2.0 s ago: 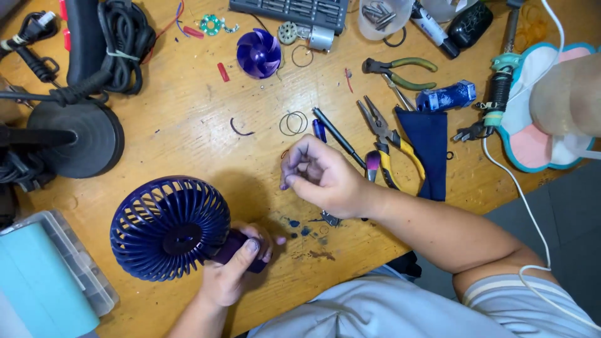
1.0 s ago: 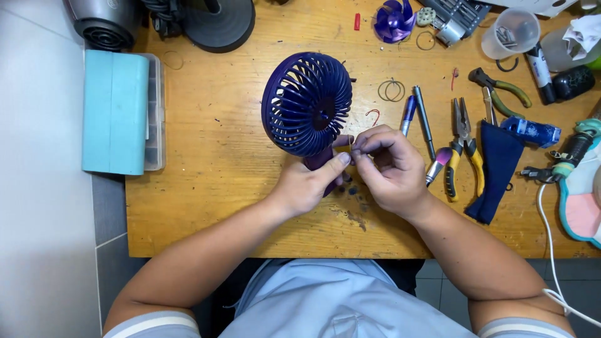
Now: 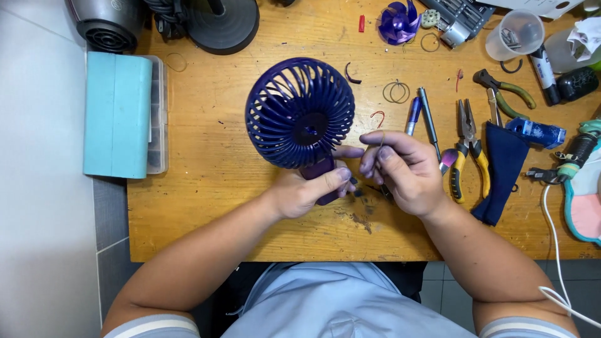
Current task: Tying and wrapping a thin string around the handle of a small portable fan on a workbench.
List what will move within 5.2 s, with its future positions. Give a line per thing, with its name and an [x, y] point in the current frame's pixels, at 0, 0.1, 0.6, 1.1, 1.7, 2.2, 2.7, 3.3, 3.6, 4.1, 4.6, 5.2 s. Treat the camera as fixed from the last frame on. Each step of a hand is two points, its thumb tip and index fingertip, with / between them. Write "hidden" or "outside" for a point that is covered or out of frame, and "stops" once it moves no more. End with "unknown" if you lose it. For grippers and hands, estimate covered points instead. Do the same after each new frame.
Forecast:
purple portable fan: [306, 131] [297, 127] [270, 128] [276, 145] [326, 130] [330, 145] [327, 145] [329, 144] [329, 141] [340, 140] [358, 149] [350, 152]
thin yellow elastic string: [381, 141] [386, 134] [364, 144] [378, 135] [397, 122] [385, 135] [386, 136] [388, 133] [439, 119] [401, 140] [359, 154] [346, 173]
left hand: [349, 172]/[361, 155] [341, 169]/[351, 157] [334, 149]/[342, 133] [345, 185]/[339, 117] [333, 155]/[322, 124] [327, 148]/[330, 131] [328, 142]/[322, 133] [319, 135]/[323, 134] [321, 134]/[323, 131] [329, 137]/[337, 137] [345, 154]/[353, 143] [349, 166]/[346, 143]
right hand: [384, 149]/[366, 139] [386, 145]/[371, 132] [351, 179]/[352, 143] [357, 174]/[355, 147] [373, 148]/[377, 127] [365, 160]/[368, 138] [364, 159]/[368, 137] [363, 159]/[370, 134] [419, 126]/[418, 112] [380, 171]/[385, 122] [352, 176]/[364, 138] [365, 209]/[381, 211]

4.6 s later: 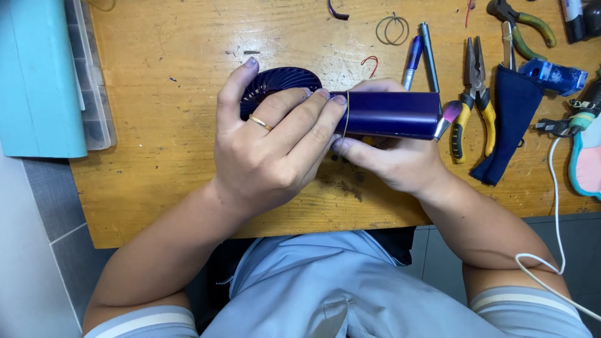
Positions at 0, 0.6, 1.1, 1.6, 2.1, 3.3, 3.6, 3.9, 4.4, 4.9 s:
purple portable fan: [346, 110] [334, 115] [350, 160] [333, 116] [322, 108] [328, 224] [329, 202] [333, 180] [314, 137] [316, 136]
thin yellow elastic string: [347, 115] [332, 141] [348, 160] [347, 116] [335, 99] [334, 210] [332, 202] [345, 179] [325, 148] [323, 156]
left hand: [328, 118]/[338, 102] [334, 133]/[329, 103] [345, 166]/[358, 131] [330, 114]/[337, 89] [314, 108]/[321, 79] [322, 239]/[338, 216] [326, 217]/[336, 192] [324, 195]/[339, 175] [312, 151]/[320, 119] [308, 145]/[327, 110]
right hand: [339, 142]/[353, 94] [355, 185]/[374, 184] [379, 155]/[377, 168] [400, 145]/[418, 172] [432, 121]/[452, 150] [358, 171]/[402, 169] [391, 249]/[341, 173] [404, 275]/[354, 190] [361, 189]/[358, 168] [348, 264]/[334, 210]

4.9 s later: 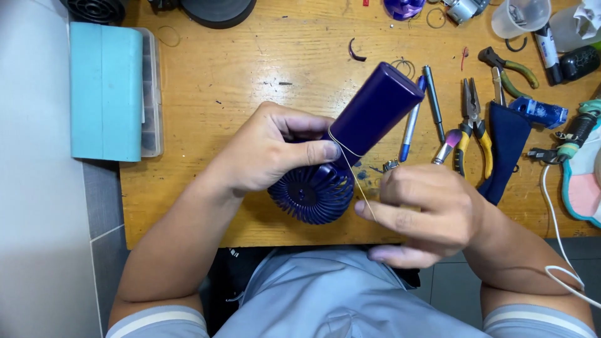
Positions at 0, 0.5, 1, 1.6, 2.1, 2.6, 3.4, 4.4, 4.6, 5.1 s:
purple portable fan: [342, 147] [333, 136] [334, 129] [344, 150] [353, 151] [352, 132] [347, 137] stops
thin yellow elastic string: [349, 161] [352, 162] [344, 135] [342, 137] [359, 146] [385, 131] [348, 129] stops
left hand: [336, 154]/[351, 128] [327, 136]/[338, 115] [325, 136]/[335, 109] [344, 159]/[341, 127] [343, 154]/[352, 140] [340, 145]/[353, 129] [340, 141]/[347, 118] [340, 137]/[331, 100] [342, 137]/[329, 115] [343, 140]/[328, 120]
right hand: [370, 252]/[358, 207] [384, 260]/[395, 226] [497, 181]/[469, 194] [569, 138]/[409, 86] [577, 195]/[418, 126] [506, 305]/[395, 150] [367, 158]/[380, 124] [374, 146]/[379, 121] [373, 149]/[376, 126] [367, 144]/[374, 135]

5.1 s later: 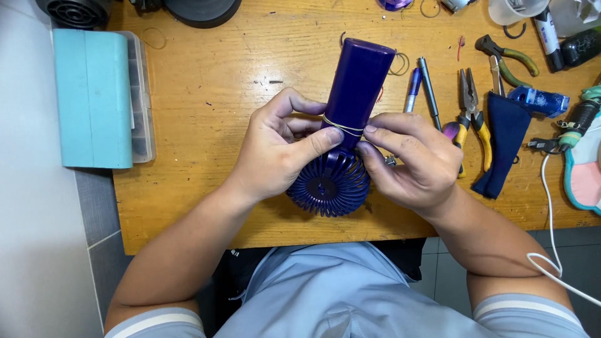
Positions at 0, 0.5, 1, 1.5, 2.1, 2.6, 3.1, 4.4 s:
purple portable fan: [342, 134] [342, 135] [343, 136] [334, 133] [340, 133] [337, 147] [351, 175] [337, 190]
thin yellow elastic string: [345, 128] [344, 126] [351, 137] [338, 123] [351, 133] [349, 154] [351, 166] [350, 191]
left hand: [336, 136]/[320, 116] [338, 136]/[322, 110] [339, 139]/[320, 125] [328, 130]/[312, 115] [333, 139]/[313, 121] [327, 152]/[313, 128] [334, 190]/[323, 177] [348, 208]/[372, 166]
right hand: [361, 139]/[368, 130] [373, 141]/[402, 149] [382, 206]/[383, 174] [377, 166]/[410, 169] [526, 156]/[444, 185] [435, 178]/[415, 181] [520, 164]/[392, 138] [396, 223]/[366, 181]

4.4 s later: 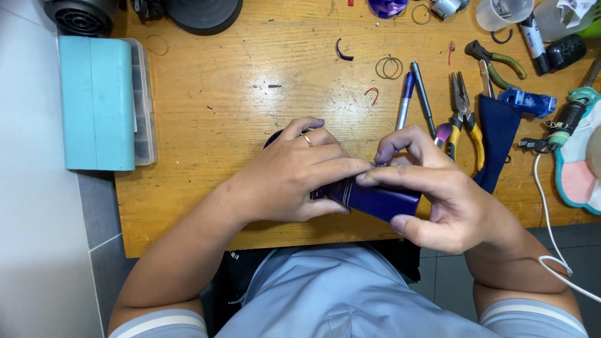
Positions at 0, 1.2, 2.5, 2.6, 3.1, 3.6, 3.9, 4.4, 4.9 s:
purple portable fan: [336, 190] [325, 153] [327, 144] [328, 144] [329, 138] [327, 127] [331, 134] [329, 136] [336, 139]
thin yellow elastic string: [348, 190] [338, 164] [365, 145] [367, 144] [361, 137] [333, 129] [334, 133] [326, 118] [336, 123]
left hand: [348, 207]/[369, 166] [328, 150]/[347, 138] [338, 153]/[352, 129] [338, 156]/[353, 129] [347, 155]/[347, 123] [346, 148]/[320, 93] [349, 157]/[335, 101] [300, 100]/[355, 113] [317, 116]/[336, 95]
right hand: [394, 220]/[364, 180] [404, 204]/[442, 215] [395, 175]/[424, 184] [398, 172]/[432, 183] [396, 177]/[424, 193] [362, 170]/[362, 170] [363, 176]/[365, 177] [345, 169]/[368, 105] [326, 194]/[359, 102]

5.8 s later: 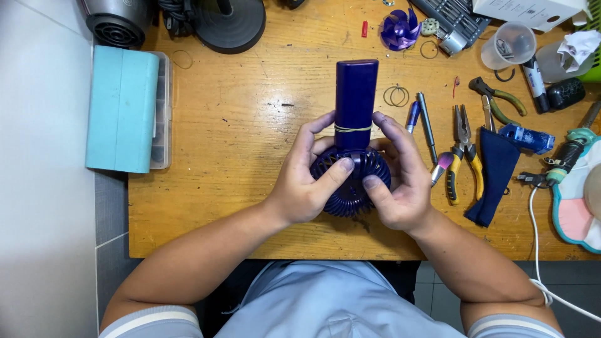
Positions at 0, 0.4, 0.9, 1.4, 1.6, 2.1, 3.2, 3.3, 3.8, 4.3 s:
purple portable fan: [352, 146] [356, 150] [358, 146] [343, 164] [350, 173] [347, 179] stops
thin yellow elastic string: [353, 129] [358, 133] [360, 130] [348, 145] [356, 156] [353, 164] [354, 164] [353, 164] [349, 167] [350, 169]
left hand: [348, 163]/[336, 112] [348, 167]/[338, 120] [347, 156]/[340, 121] [344, 161]/[359, 134] [345, 171]/[368, 151] [347, 174]/[367, 170] [344, 164]/[360, 159] [343, 167]/[355, 157] [344, 170]/[361, 162] [346, 172]/[364, 173]
right hand: [365, 178]/[383, 122] [370, 177]/[384, 130] [365, 172]/[392, 126] [363, 184]/[379, 148] [364, 167]/[375, 156] [365, 164]/[367, 162] [365, 166]/[368, 163] [365, 166]/[367, 165] [364, 166]/[366, 167] [364, 168]/[365, 170]

